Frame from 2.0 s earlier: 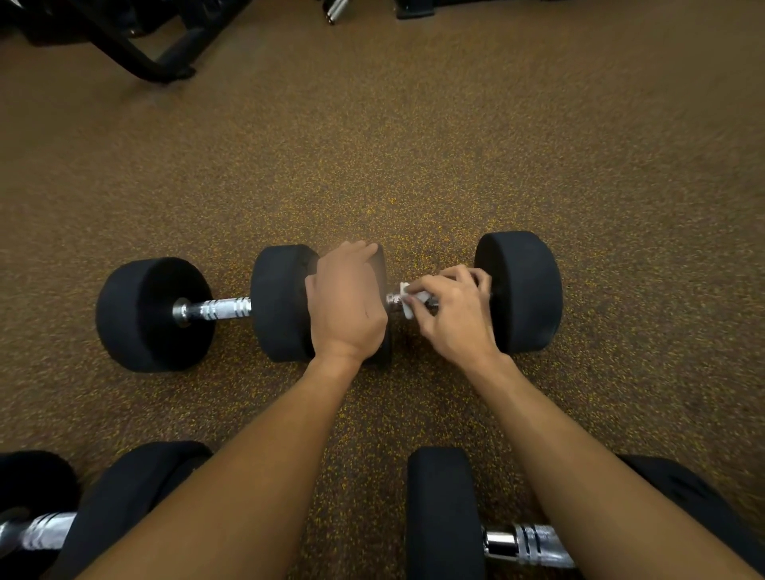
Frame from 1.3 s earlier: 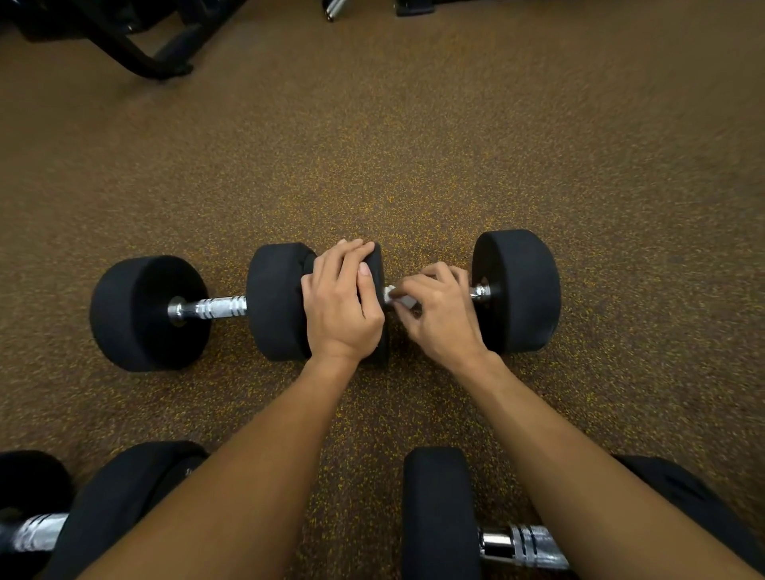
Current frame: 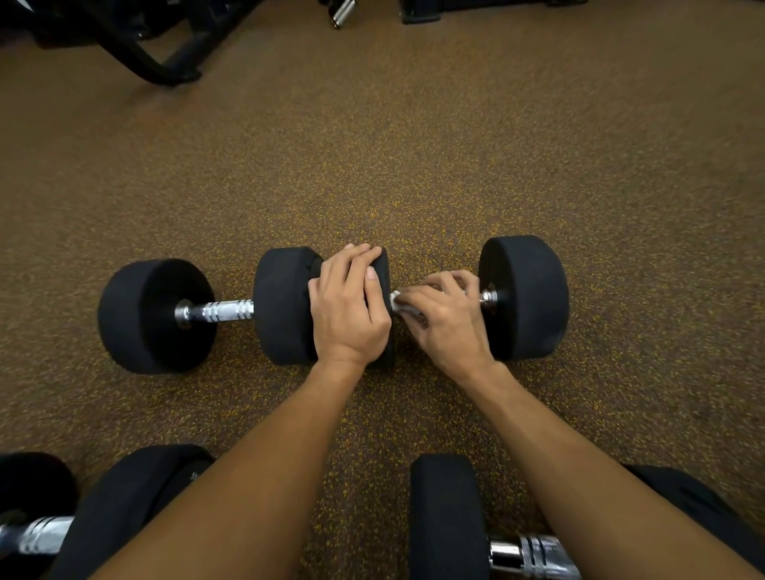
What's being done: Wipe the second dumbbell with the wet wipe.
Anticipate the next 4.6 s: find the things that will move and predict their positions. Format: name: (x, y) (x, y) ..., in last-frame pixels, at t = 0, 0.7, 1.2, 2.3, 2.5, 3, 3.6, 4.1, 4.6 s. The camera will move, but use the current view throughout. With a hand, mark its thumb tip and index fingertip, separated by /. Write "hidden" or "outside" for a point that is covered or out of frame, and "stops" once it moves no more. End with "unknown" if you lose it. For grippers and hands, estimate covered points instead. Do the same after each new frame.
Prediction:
right hand: (399, 308)/(400, 298) (403, 311)/(409, 298) (409, 311)/(415, 300) (403, 300)/(400, 289) (401, 292)/(397, 289) (403, 295)/(401, 292) (403, 290)/(399, 292) (402, 302)/(399, 292) (411, 297)/(408, 291)

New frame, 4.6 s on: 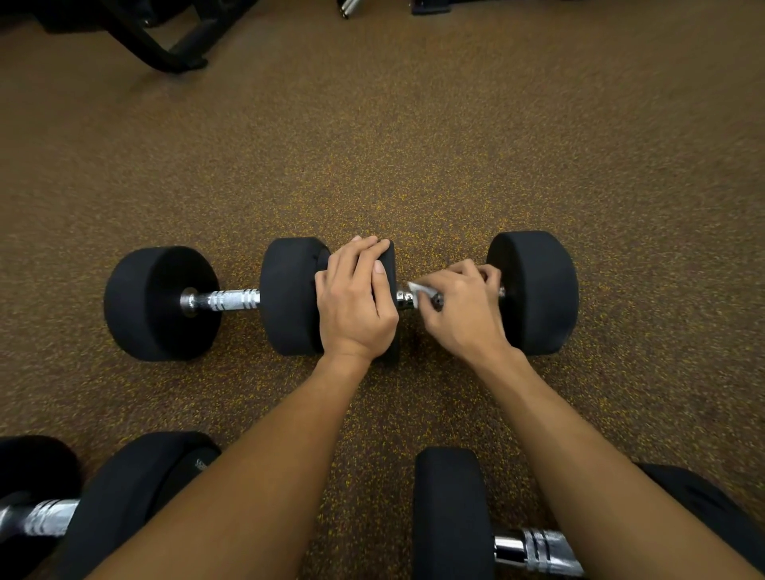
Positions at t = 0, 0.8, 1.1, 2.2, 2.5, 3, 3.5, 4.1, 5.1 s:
white wet wipe: (420, 292) (402, 293) (401, 292) (413, 296) (418, 292) (433, 291) (422, 298) (429, 298) (434, 298)
right hand: (417, 290)/(415, 284) (404, 287)/(402, 291) (405, 285)/(407, 295) (420, 300)/(414, 285) (423, 289)/(419, 284) (443, 282)/(437, 288) (428, 295)/(423, 284) (433, 294)/(429, 284) (441, 302)/(442, 282)

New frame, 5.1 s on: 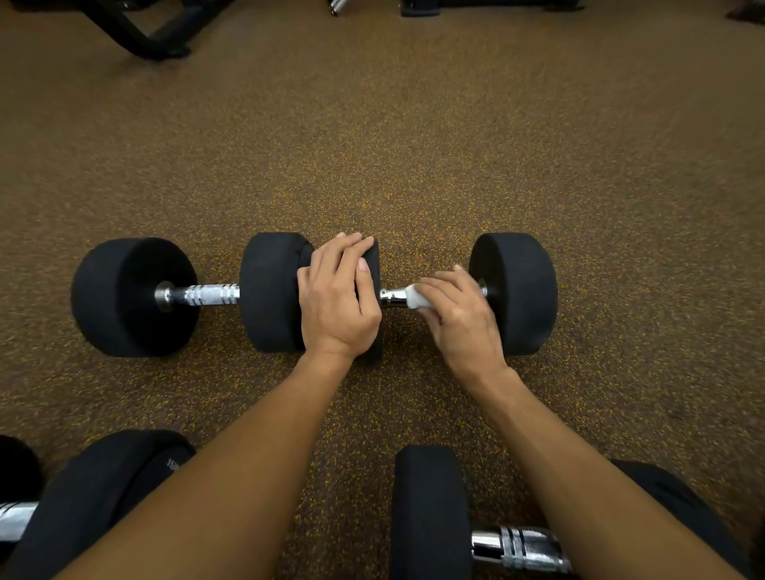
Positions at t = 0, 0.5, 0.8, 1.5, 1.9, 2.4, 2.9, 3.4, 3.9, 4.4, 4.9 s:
white wet wipe: (417, 297) (416, 295) (415, 294) (421, 294) (427, 296) (438, 294) (446, 289) (443, 282) (451, 292) (457, 289) (453, 295)
left hand: (358, 261)/(368, 241) (357, 261)/(367, 241) (357, 262)/(367, 241) (358, 261)/(366, 241) (362, 260)/(370, 243) (420, 297)/(435, 261) (439, 284)/(446, 277) (447, 279)/(450, 277) (448, 282)/(452, 278) (451, 279)/(454, 288) (455, 292)/(450, 289)
right hand: (424, 301)/(426, 281) (423, 301)/(426, 281) (426, 300)/(424, 281) (428, 296)/(426, 281) (435, 300)/(428, 285) (464, 300)/(461, 259) (501, 237)/(498, 231) (511, 242)/(503, 234) stops

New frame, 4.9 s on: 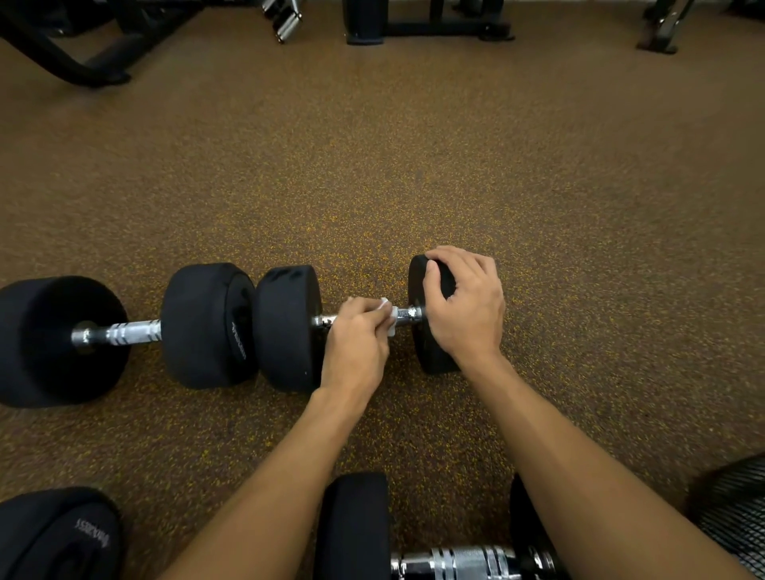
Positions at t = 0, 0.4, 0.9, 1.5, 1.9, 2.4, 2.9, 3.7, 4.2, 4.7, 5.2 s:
white wet wipe: (390, 316) (381, 316) (384, 316) (385, 319) (381, 319) (393, 315) (415, 313) (412, 311) stops
left hand: (391, 313)/(387, 310) (378, 316)/(378, 307) (382, 316)/(379, 307) (389, 330)/(382, 307) (384, 330)/(381, 308) (392, 322)/(389, 303) (414, 309)/(412, 304) (408, 314)/(411, 306) (404, 309)/(403, 302) (412, 301)/(411, 300) (409, 295)/(409, 299)

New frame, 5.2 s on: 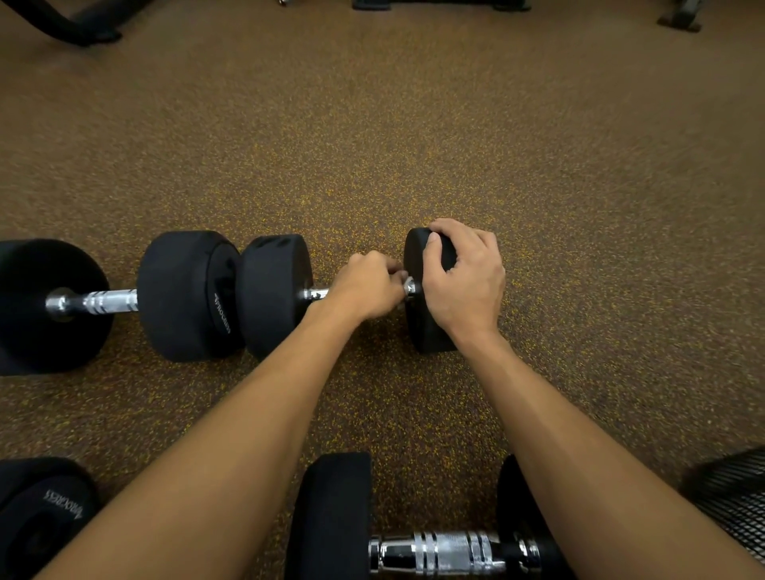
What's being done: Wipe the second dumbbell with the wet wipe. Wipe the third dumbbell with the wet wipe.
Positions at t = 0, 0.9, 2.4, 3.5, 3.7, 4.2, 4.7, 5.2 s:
white wet wipe: (404, 286) (395, 288) (408, 291) (391, 292) (384, 291) (318, 249) (78, 252) (4, 258)
left hand: (403, 272)/(404, 277) (390, 276)/(392, 276) (405, 290)/(404, 275) (387, 297)/(388, 277) (384, 293)/(382, 282) (325, 259)/(327, 226) (83, 277)/(40, 197) (1, 261)/outside
right hand: (438, 236)/(432, 225) (437, 238)/(432, 227) (437, 235)/(431, 224) (438, 237)/(434, 225) (437, 236)/(431, 225) (402, 218)/(398, 202) (103, 237)/(100, 239) (22, 253)/(8, 232)

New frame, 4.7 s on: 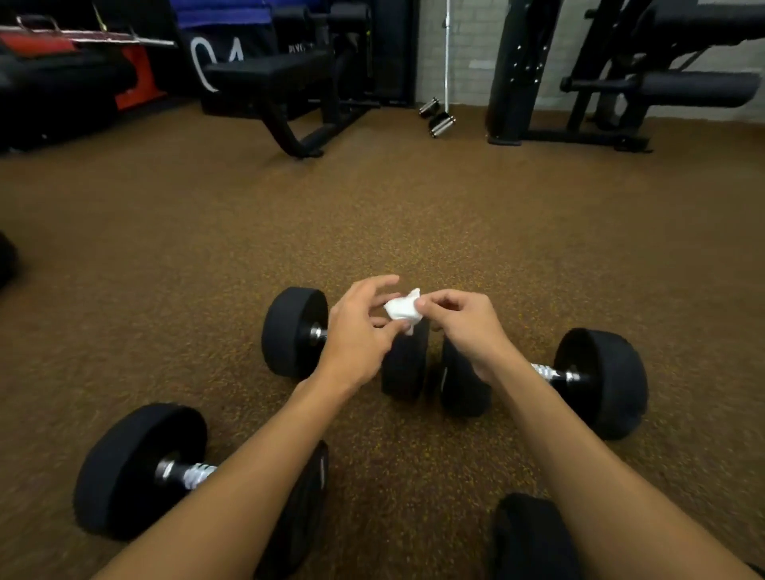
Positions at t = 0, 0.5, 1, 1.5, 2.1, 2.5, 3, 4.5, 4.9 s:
white wet wipe: (404, 309) (324, 301) (328, 287) (324, 312) (323, 328) (315, 333) stops
left hand: (404, 324)/(397, 277) (318, 302)/(314, 285) (321, 281)/(320, 268) (281, 295)/(289, 282) (297, 299)/(305, 292) (292, 296)/(301, 292) stops
right hand: (419, 303)/(414, 303) (334, 300)/(332, 286) (334, 283)/(335, 279) (333, 306)/(331, 308) (332, 319)/(323, 318) (318, 326)/(321, 326) (318, 338)/(319, 327) (320, 334)/(320, 325) (316, 336)/(314, 329)

